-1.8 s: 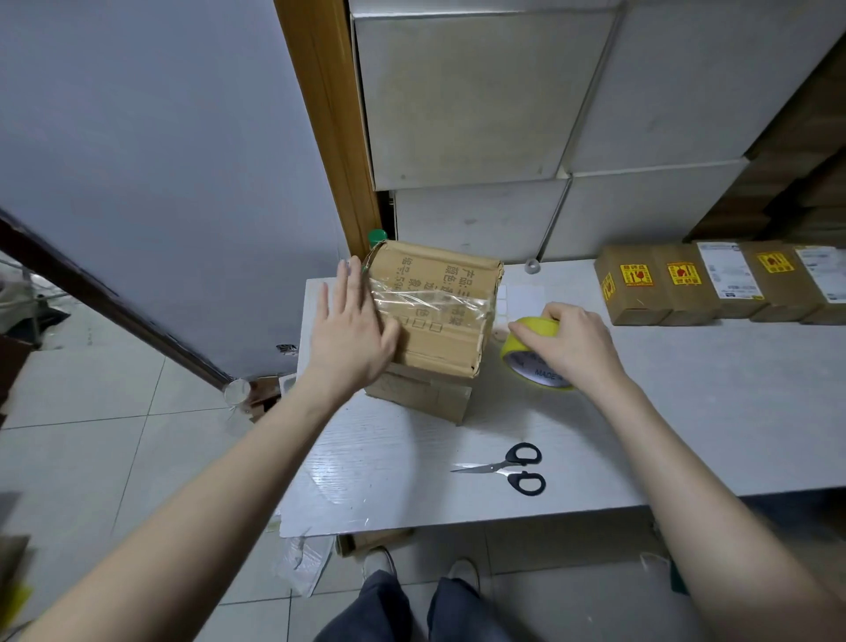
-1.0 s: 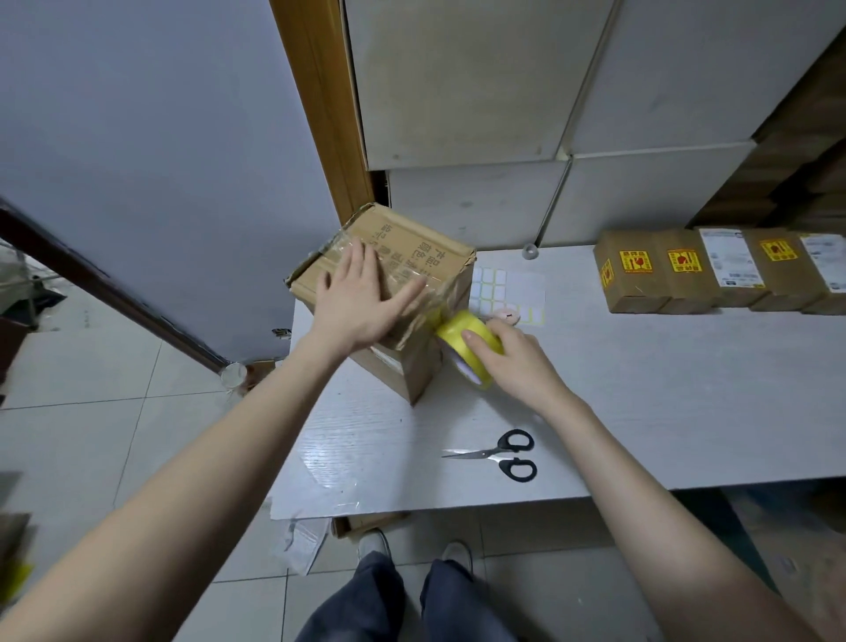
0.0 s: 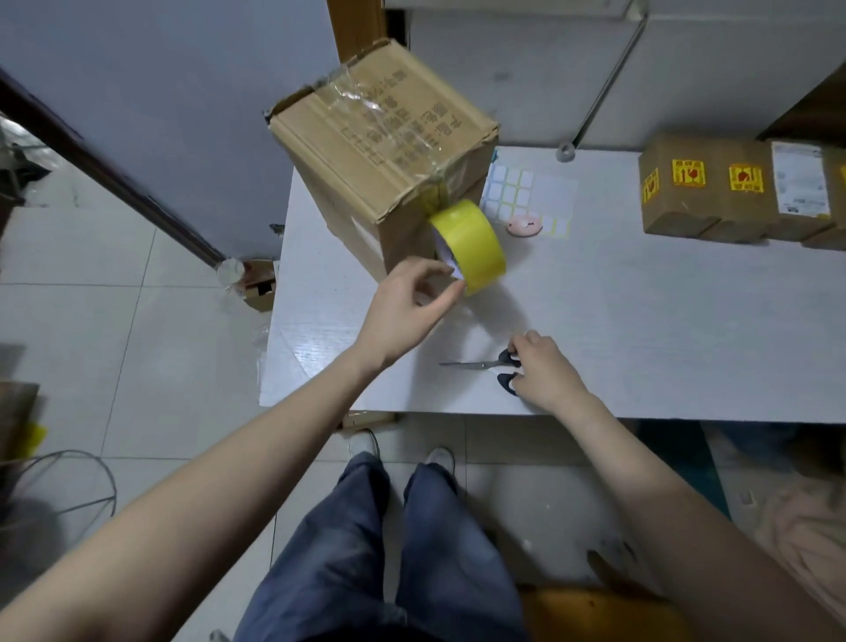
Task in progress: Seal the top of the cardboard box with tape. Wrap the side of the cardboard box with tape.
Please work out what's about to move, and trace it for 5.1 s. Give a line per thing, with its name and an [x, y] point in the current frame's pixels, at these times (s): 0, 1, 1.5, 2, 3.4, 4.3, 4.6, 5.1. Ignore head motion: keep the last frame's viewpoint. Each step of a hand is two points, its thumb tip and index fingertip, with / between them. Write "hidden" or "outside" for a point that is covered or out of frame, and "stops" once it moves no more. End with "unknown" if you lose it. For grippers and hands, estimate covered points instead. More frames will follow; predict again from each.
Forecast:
large cardboard box: [386, 159] [403, 159] [394, 170] [394, 170] [394, 170] [387, 167] [397, 149] [403, 176]
yellow tape roll: [467, 246] [420, 268] [376, 289] [370, 290] [339, 287] [305, 278] [308, 276] [309, 330]
black-handled scissors: [497, 367] [570, 252] [459, 257] [439, 251] [463, 336] stops
left hand: [460, 283]/[454, 274] [425, 238]/[437, 251] [377, 254]/[393, 267] [368, 253]/[386, 263] [346, 200]/[346, 159] [302, 149]/[320, 191] [335, 176]/[346, 161] [326, 274]/[346, 223]
right hand: [514, 372]/[512, 354] [551, 279]/[577, 278] [440, 277]/[492, 271] [431, 274]/[481, 251] [460, 153]/[458, 137] [449, 113]/[490, 90] [460, 186]/[468, 161] [473, 267]/[464, 239]

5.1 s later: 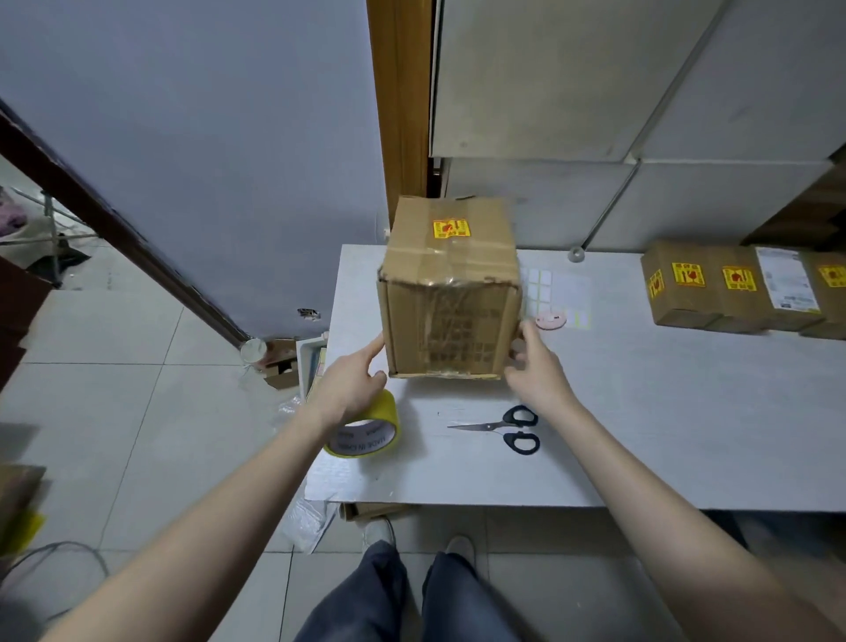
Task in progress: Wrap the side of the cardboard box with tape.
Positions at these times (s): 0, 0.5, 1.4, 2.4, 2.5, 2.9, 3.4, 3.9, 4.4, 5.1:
yellow tape roll: [361, 425] [367, 384] [391, 343] [486, 297] [485, 296] [485, 291] [496, 287] [502, 281] stops
left hand: [378, 372]/[395, 325] [389, 297]/[373, 304] [414, 233]/[434, 273] [457, 249]/[475, 273] [453, 247]/[476, 262] [467, 273]/[478, 239] [477, 309]/[495, 273] [475, 299]/[485, 268] [484, 283]/[494, 277] [489, 283]/[499, 270]
right hand: [514, 366]/[505, 341] [510, 299]/[513, 279] [451, 268]/[426, 309] [487, 289]/[468, 266] [488, 294]/[470, 265] [482, 290]/[471, 264] [503, 286]/[487, 259] [511, 279]/[510, 260] [501, 285]/[507, 265] [497, 276]/[507, 258]

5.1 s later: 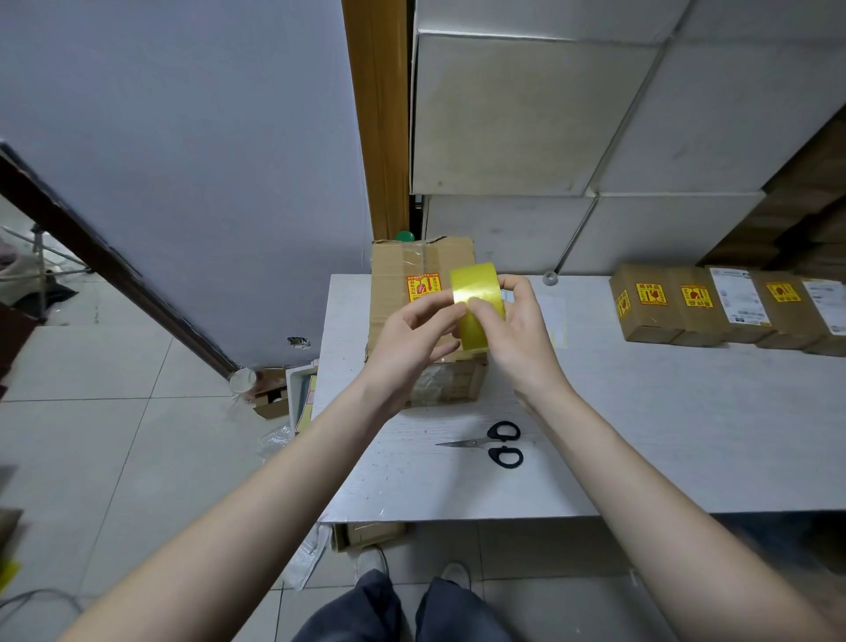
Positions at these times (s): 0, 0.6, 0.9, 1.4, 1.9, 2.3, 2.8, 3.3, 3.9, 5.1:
yellow tape roll: [477, 306] [474, 303] [471, 301] [474, 298] [476, 299] [475, 301] [475, 301] [477, 303] [477, 313] [475, 341]
left hand: [462, 306]/[471, 293] [462, 304]/[471, 288] [459, 301]/[467, 285] [460, 295]/[467, 288] [461, 307]/[470, 292] [458, 297]/[469, 294] [457, 303]/[470, 287] [456, 300]/[466, 290] [438, 294]/[430, 266] [442, 329]/[436, 343]
right hand: [470, 299]/[478, 283] [466, 301]/[479, 281] [460, 296]/[475, 278] [464, 294]/[476, 276] [469, 291]/[480, 279] [469, 295]/[480, 280] [472, 294]/[482, 279] [470, 295]/[481, 281] [472, 316]/[476, 289] [459, 329]/[467, 318]

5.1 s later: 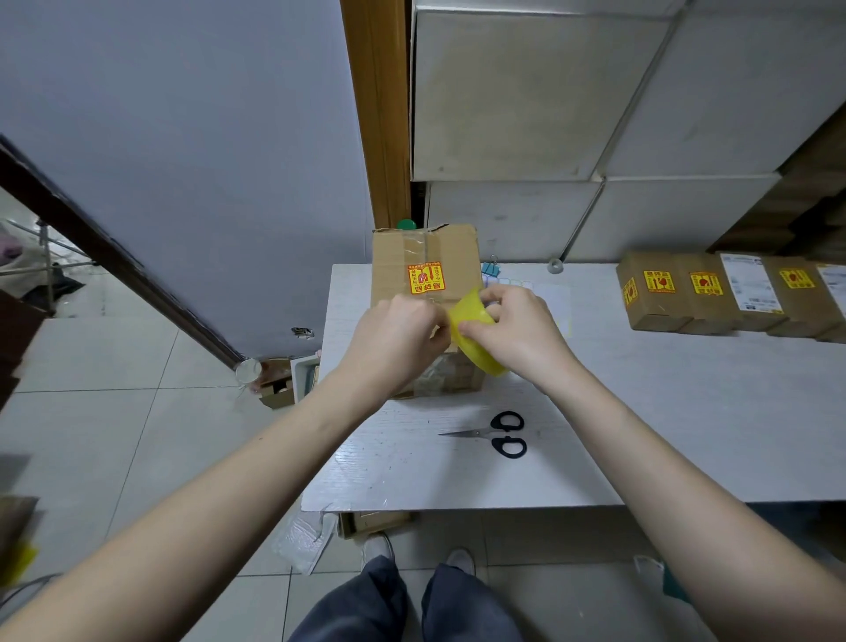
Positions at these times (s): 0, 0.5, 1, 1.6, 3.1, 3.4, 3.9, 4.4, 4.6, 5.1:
yellow tape roll: [477, 331] [481, 336] [481, 334] [482, 336] [482, 344] [449, 347] [465, 350] [443, 400] [456, 397] [462, 393]
left hand: [442, 319]/[437, 333] [445, 325]/[436, 327] [438, 320]/[432, 337] [447, 324]/[443, 327] [438, 296]/[443, 305] [384, 248]/[395, 262] [488, 265]/[487, 280] [465, 302]/[463, 320] [410, 313]/[415, 333] [386, 338]/[349, 349]
right hand: [461, 319]/[469, 307] [467, 325]/[473, 320] [468, 323]/[485, 310] [474, 329]/[483, 317] [455, 321]/[459, 320] [446, 373]/[464, 376] [517, 372]/[485, 354] [463, 323]/[446, 354] [444, 366]/[444, 401] [439, 376]/[450, 393]

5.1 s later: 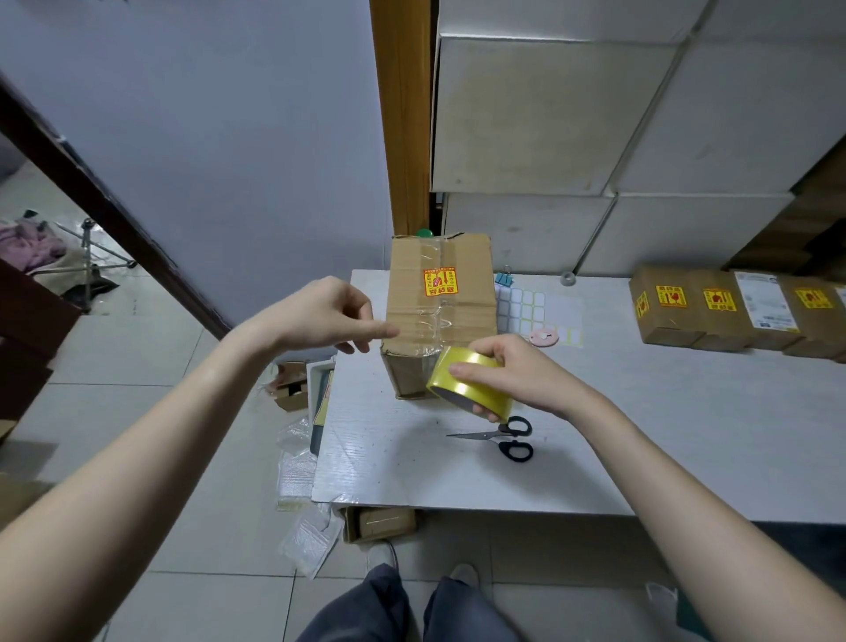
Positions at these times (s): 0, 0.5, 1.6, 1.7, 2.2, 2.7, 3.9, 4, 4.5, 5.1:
yellow tape roll: [469, 384] [443, 369] [436, 447] [438, 438] [404, 443] [407, 444] [425, 428] [426, 429] [443, 422] [468, 407]
left hand: [400, 329]/[365, 338] [367, 307]/[354, 313] [356, 291]/[346, 298] [350, 293]/[344, 298] [367, 298]/[369, 301] [383, 303]/[386, 302] [370, 319]/[378, 316] [376, 313]/[383, 323] [399, 323]/[398, 289] [391, 309]/[402, 277]
right hand: [448, 367]/[458, 383] [423, 364]/[433, 374] [408, 415]/[416, 444] [414, 409]/[418, 435] [384, 408]/[392, 433] [388, 415]/[394, 442] [404, 412]/[412, 433] [404, 411]/[412, 432] [419, 405]/[428, 424] [441, 393]/[452, 409]

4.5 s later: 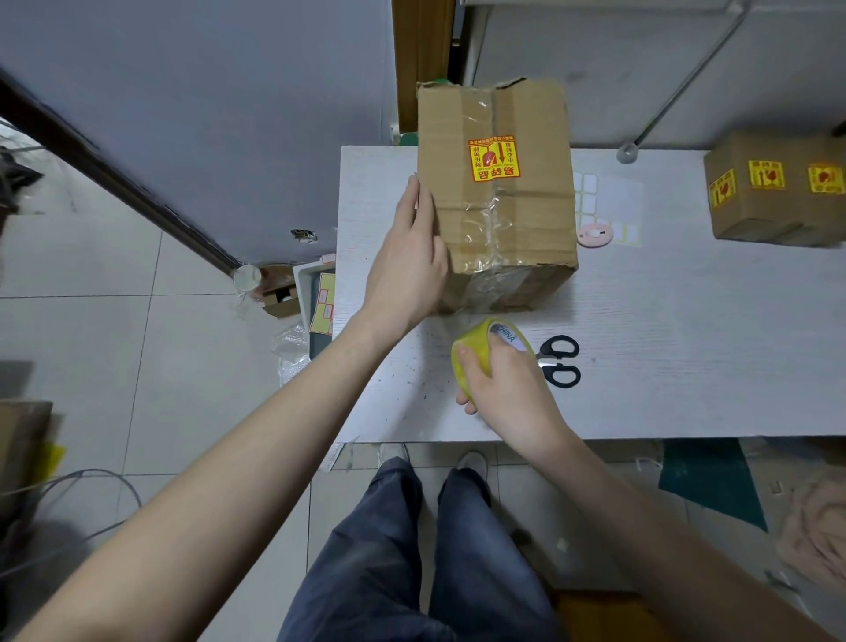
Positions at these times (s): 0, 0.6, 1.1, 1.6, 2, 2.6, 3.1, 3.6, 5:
large cardboard box: [496, 196] [496, 196] [514, 186] [516, 186] [516, 187] [521, 184] [517, 181] [512, 180] [497, 184]
yellow tape roll: [492, 361] [521, 339] [534, 330] [602, 327] [621, 289] [627, 274] [612, 282] [672, 247] [610, 242]
left hand: [427, 229]/[422, 175] [418, 209]/[430, 157] [454, 295]/[467, 219] [458, 279]/[477, 230] [476, 283]/[471, 237] [488, 269]/[484, 274] [486, 261]/[474, 273] [476, 257]/[463, 268] [435, 245]/[452, 240]
right hand: [460, 341]/[471, 362] [487, 323]/[497, 340] [496, 318]/[509, 330] [542, 322]/[561, 337] [558, 297]/[583, 311] [558, 282]/[593, 300] [559, 306]/[633, 307] [615, 247]/[686, 256] [578, 228]/[610, 222]

